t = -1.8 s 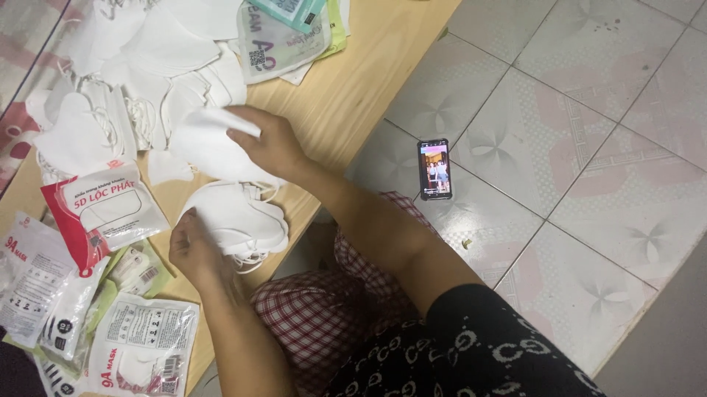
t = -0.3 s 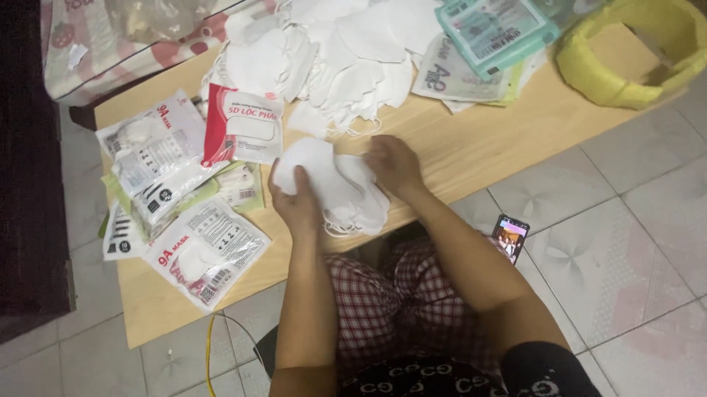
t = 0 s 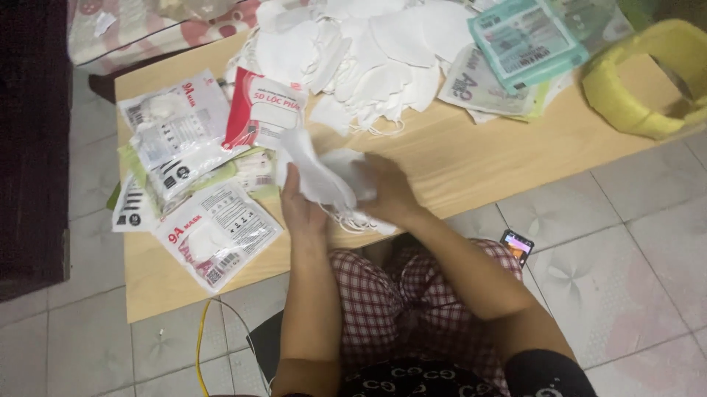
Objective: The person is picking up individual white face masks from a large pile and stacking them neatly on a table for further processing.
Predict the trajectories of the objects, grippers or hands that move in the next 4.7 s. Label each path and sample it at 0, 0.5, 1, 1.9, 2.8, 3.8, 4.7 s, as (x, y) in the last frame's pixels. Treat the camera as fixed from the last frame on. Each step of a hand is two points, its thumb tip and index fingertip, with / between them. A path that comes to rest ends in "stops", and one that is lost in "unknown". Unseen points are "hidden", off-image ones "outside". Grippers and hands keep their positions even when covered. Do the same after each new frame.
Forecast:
small stack of white face masks: (353, 185) (398, 159) (383, 168) stops
white face mask: (315, 176) (351, 188) (342, 195) hidden hidden hidden hidden
white face mask: hidden hidden (417, 161) (360, 193) (345, 198) hidden hidden
white face mask: hidden hidden hidden hidden (420, 156) (363, 193) (351, 199)
left hand: (288, 166)/(300, 158) (320, 170)/(313, 175) (331, 177)/(307, 174) (309, 176)/(311, 166) (326, 183)/(332, 173) (331, 174)/(328, 173) (330, 186)/(334, 175)
right hand: (355, 210)/(352, 164) (387, 189)/(384, 155) (414, 155)/(439, 125) (379, 165)/(381, 160) (437, 139)/(450, 124) (371, 178)/(400, 158) (418, 153)/(431, 126)

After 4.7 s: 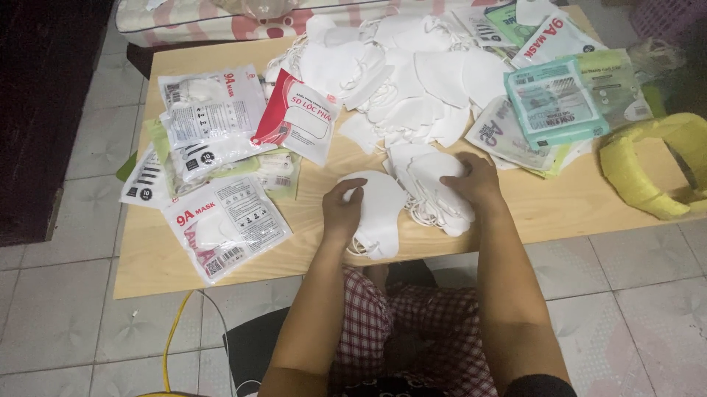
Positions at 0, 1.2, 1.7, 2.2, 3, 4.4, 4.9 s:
white face mask: (441, 183) (377, 210) (377, 210) hidden hidden hidden hidden
white face mask: hidden (432, 182) (439, 184) (382, 213) (379, 209) hidden hidden
white face mask: hidden hidden hidden (441, 180) (436, 187) (378, 211) (378, 211)
left hand: (360, 193)/(365, 183) (356, 188)/(355, 175) (358, 192)/(362, 181) (368, 185)/(361, 180) (360, 191)/(363, 181) (359, 186)/(349, 169) (359, 190)/(360, 182)
right hand: (445, 179)/(461, 157) (443, 170)/(449, 165) (458, 172)/(466, 162) (395, 192)/(401, 183) (445, 184)/(464, 161) (447, 189)/(468, 172) (450, 190)/(456, 184)

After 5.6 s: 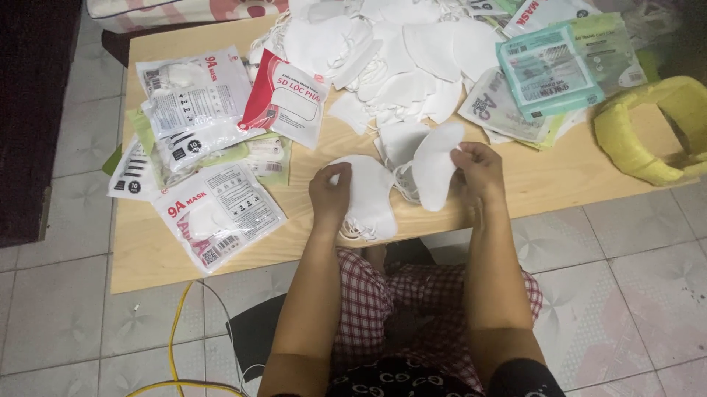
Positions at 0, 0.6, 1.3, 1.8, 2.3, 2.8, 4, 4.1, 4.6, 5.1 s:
white face mask: (436, 164) (371, 198) (369, 189) (369, 189) (369, 189) (369, 189) hidden hidden hidden hidden
white face mask: hidden (410, 151) (410, 151) (410, 151) (410, 151) (419, 147) (370, 185) (370, 188) (370, 188) hidden
white face mask: hidden hidden hidden hidden hidden hidden (424, 145) (424, 145) (428, 143) (367, 181)
left hand: (347, 167)/(348, 165) (336, 155)/(352, 163) (345, 172)/(333, 168) (344, 163)/(328, 146) (344, 170)/(345, 160) (349, 173)/(351, 162) (350, 170)/(344, 165) (353, 169)/(340, 160) (345, 170)/(347, 161) (349, 166)/(337, 156)
right hand: (452, 153)/(456, 147) (378, 191)/(390, 155) (417, 229)/(416, 209) (440, 227)/(444, 216) (460, 232)/(470, 228) (424, 186)/(427, 166) (408, 190)/(407, 175) (413, 186)/(421, 169) (437, 169)/(435, 160) (404, 201)/(397, 191)

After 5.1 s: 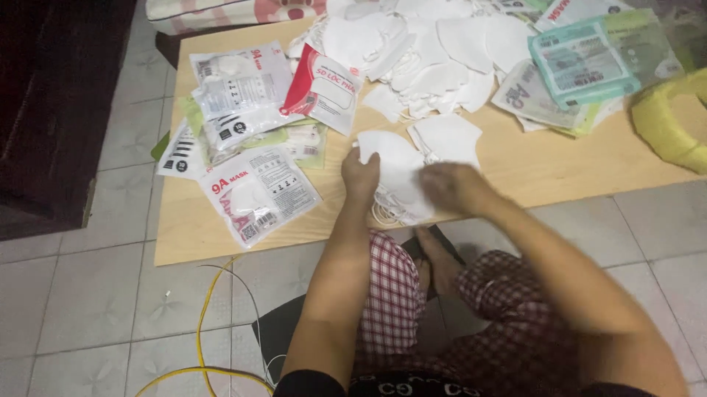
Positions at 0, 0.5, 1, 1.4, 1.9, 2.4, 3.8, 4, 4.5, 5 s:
white face mask: (393, 169) (409, 170) (409, 170) (409, 170) hidden hidden hidden hidden hidden hidden
white face mask: (451, 139) (451, 139) (452, 153) (445, 129) (413, 161) (418, 159) (428, 162) (428, 162) (428, 162) hidden
white face mask: hidden hidden hidden hidden hidden hidden (457, 151) (455, 151) (438, 138) (411, 164)
left hand: (376, 156)/(365, 149) (381, 164)/(377, 148) (377, 148)/(378, 137) (372, 149)/(373, 139) (371, 142)/(370, 147) (373, 129)/(371, 130) (380, 142)/(382, 123) (379, 143)/(384, 127) (386, 132)/(382, 130) (386, 142)/(367, 113)
right hand: (428, 184)/(422, 176) (462, 134)/(473, 114) (467, 134)/(468, 127) (466, 106)/(468, 102) (435, 146)/(431, 127) (446, 150)/(439, 128) (474, 143)/(490, 126) (478, 144)/(490, 131) (468, 118)/(472, 114) (473, 141)/(487, 127)

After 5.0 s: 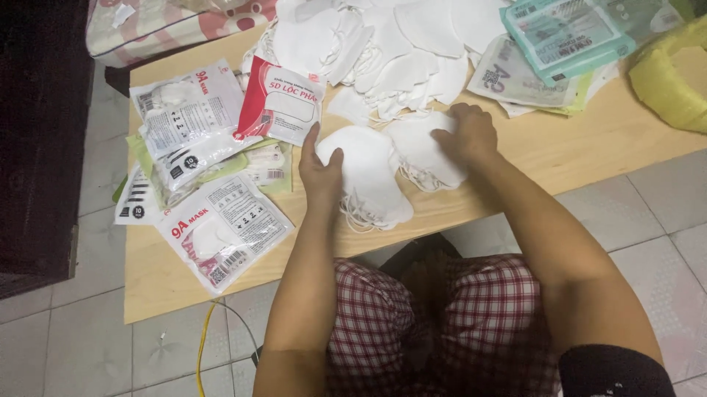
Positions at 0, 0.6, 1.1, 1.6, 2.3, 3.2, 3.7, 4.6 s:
white face mask: (425, 144) (424, 124) (369, 171) (369, 171) hidden hidden hidden hidden
white face mask: hidden hidden (414, 146) (425, 143) (377, 164) (373, 173) hidden hidden
white face mask: hidden hidden hidden hidden (441, 132) (437, 126) (379, 164) (374, 170)
left hand: (339, 151)/(315, 124) (337, 146)/(337, 138) (343, 151)/(318, 127) (343, 154)/(340, 139) (350, 144)/(342, 143) (341, 147)/(333, 143) (354, 143)/(345, 135) (351, 149)/(326, 124)
right hand: (440, 132)/(452, 115) (449, 102)/(454, 96) (411, 130)/(415, 124) (447, 135)/(455, 120) (386, 144)/(392, 137) (457, 97)/(461, 92) (390, 134)/(395, 132) (439, 135)/(451, 112)

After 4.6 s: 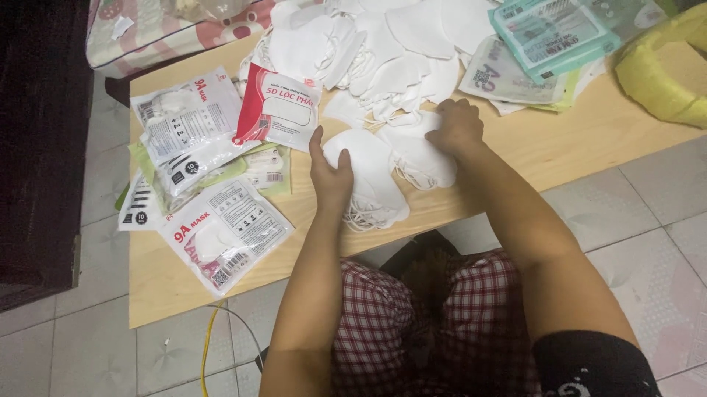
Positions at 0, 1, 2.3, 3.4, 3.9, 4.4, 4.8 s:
white face mask: (420, 144) (367, 168) (360, 178) hidden hidden hidden hidden
white face mask: hidden (427, 136) (395, 130) (363, 161) (370, 173) hidden hidden
white face mask: hidden hidden hidden (413, 155) (422, 147) (381, 155) (365, 176)
left hand: (345, 150)/(320, 125) (342, 148)/(340, 146) (335, 149)/(340, 149) (332, 153)/(320, 147) (343, 165)/(345, 151) (339, 145)/(345, 154) (330, 158)/(318, 151)
right hand: (432, 134)/(443, 111) (375, 151)/(380, 126) (421, 113)/(427, 106) (401, 124)/(411, 115) (436, 139)/(442, 128) (398, 137)/(400, 114) (410, 140)/(408, 123)

